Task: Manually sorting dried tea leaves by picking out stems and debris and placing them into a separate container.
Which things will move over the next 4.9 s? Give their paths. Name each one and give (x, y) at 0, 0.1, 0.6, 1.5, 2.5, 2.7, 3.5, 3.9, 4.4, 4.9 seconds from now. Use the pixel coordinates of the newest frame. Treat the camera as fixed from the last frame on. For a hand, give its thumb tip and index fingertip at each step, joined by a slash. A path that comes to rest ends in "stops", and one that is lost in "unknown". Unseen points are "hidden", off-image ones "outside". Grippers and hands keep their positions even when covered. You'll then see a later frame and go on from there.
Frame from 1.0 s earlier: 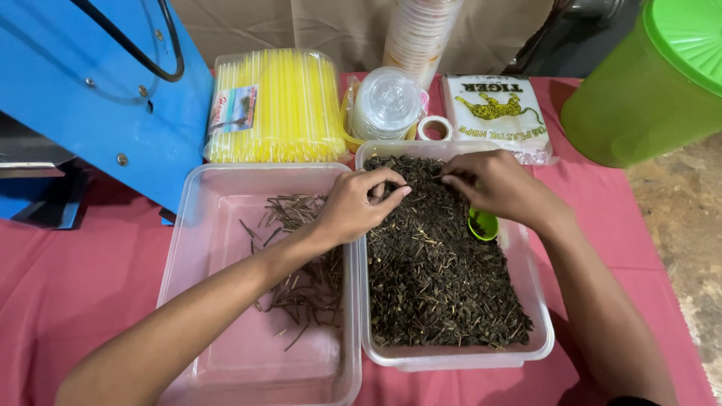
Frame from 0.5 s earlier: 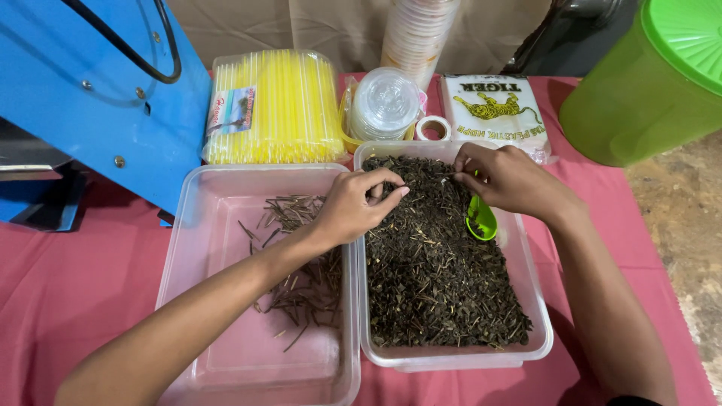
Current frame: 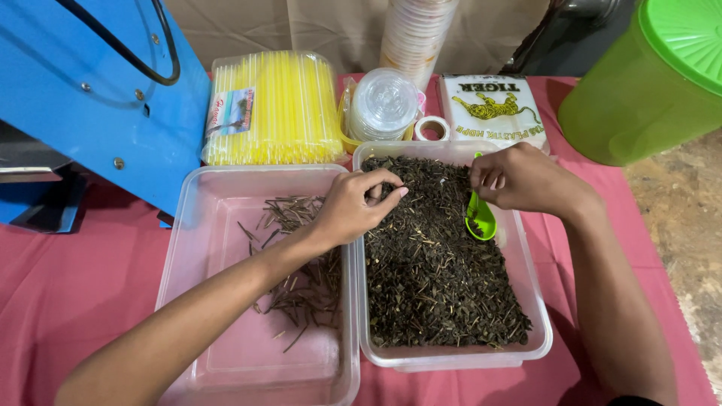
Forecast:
right hand: (475, 196)/(477, 191) (476, 201)/(474, 196) (461, 193)/(457, 187) (453, 191)/(443, 179) (457, 213)/(451, 207) (457, 216)/(450, 210) (436, 181)/(427, 169) (427, 200)/(419, 180) (437, 213)/(427, 203) (424, 219)/(424, 207)

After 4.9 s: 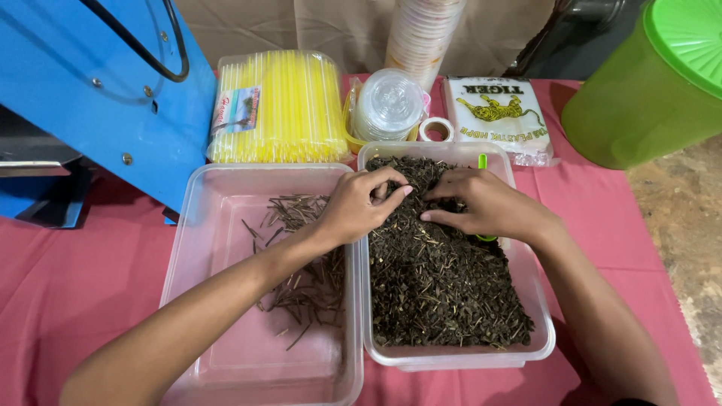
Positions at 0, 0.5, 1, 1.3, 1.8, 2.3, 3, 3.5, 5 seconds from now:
small dried tea stem: hidden hidden (432, 187) (422, 187) (414, 192) (412, 190) (413, 199) (379, 207) hidden
left hand: (402, 192)/(407, 189) (402, 193)/(405, 190) (402, 193)/(407, 190) (403, 185)/(407, 181) (407, 189)/(412, 187) (405, 197)/(406, 193) (405, 199)/(405, 196) (368, 207)/(372, 201) (405, 186)/(411, 177)
right hand: (428, 219)/(427, 208) (433, 202)/(429, 192) (437, 196)/(434, 182) (431, 195)/(425, 185) (419, 200)/(415, 191) (421, 198)/(415, 190) (417, 202)/(413, 198) (384, 211)/(378, 203) (429, 180)/(422, 171)

